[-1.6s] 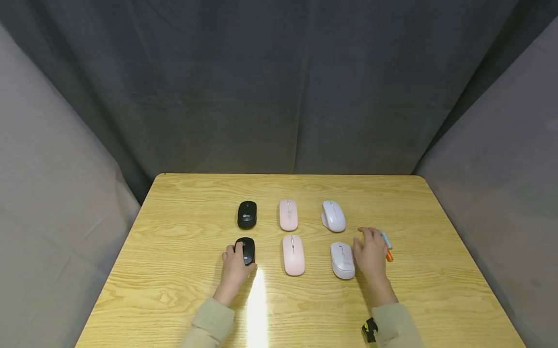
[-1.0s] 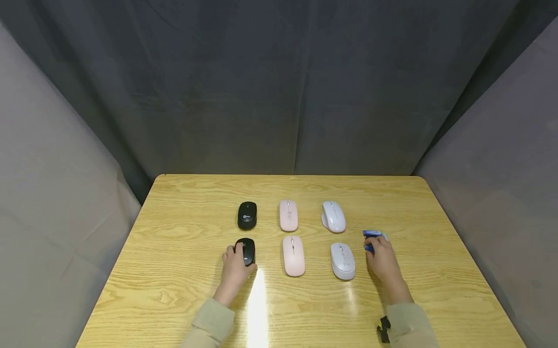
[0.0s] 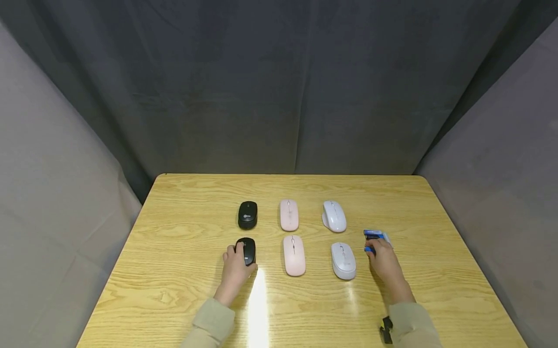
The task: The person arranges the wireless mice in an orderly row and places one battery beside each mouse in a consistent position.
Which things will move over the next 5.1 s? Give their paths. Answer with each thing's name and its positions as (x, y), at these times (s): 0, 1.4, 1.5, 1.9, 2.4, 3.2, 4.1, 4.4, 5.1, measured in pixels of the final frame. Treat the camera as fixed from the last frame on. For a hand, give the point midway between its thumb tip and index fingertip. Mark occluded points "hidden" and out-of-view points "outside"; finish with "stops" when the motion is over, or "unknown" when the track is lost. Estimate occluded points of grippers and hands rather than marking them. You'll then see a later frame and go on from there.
bright blue battery: (370, 249) (358, 212) (357, 213) (354, 215) (352, 217) (351, 217) (352, 223) stops
right hand: (372, 245) (364, 211) (362, 212) (358, 214) (357, 216) (356, 215) (382, 214) (391, 225) (393, 235)

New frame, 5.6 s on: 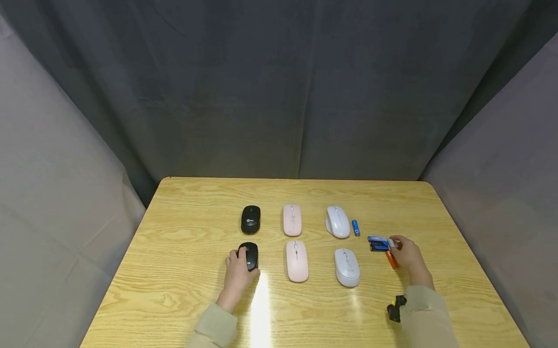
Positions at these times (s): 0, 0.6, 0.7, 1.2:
pale gray-blue battery: (392, 243) (394, 231) (392, 224) (351, 204)
right hand: (396, 241) (399, 228) (396, 221) (361, 203)

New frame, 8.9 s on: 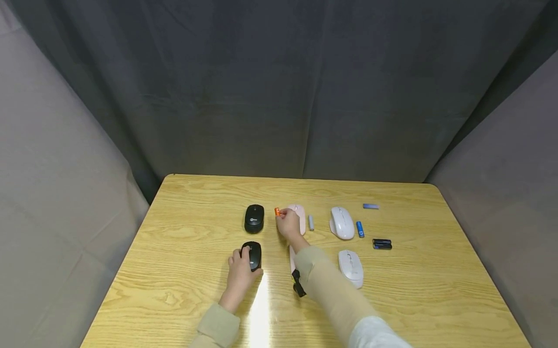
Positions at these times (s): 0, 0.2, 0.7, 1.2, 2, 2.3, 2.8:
orange battery: (277, 212) (274, 214) (272, 217) (271, 219) stops

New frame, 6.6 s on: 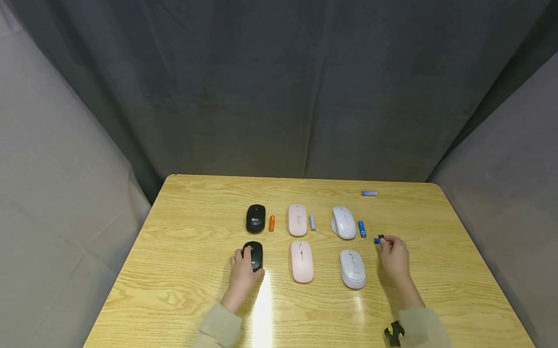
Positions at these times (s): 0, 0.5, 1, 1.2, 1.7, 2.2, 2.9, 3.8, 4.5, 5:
black and blue battery: (382, 237) (374, 254) (371, 257) (370, 258) (369, 258) (368, 262) stops
black and blue battery: (378, 241) (378, 241) (378, 241) (378, 241) (378, 241) (378, 241) (378, 241) (380, 240) (379, 237) (365, 223)
right hand: (389, 236) (383, 253) (379, 258) (378, 258) (377, 259) (378, 256) (389, 232) (383, 237) (383, 234) (370, 222)

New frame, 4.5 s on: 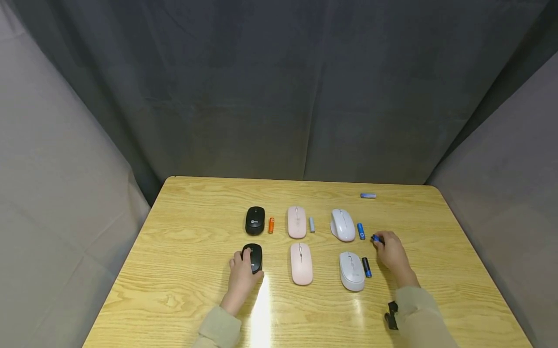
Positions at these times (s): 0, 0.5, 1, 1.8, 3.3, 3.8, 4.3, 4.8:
black and blue battery: (378, 239) (364, 225) (337, 235) (320, 257) (320, 261) (320, 266) stops
right hand: (381, 236) (368, 224) (342, 235) (328, 256) (329, 258) (337, 240) (355, 219) (368, 206)

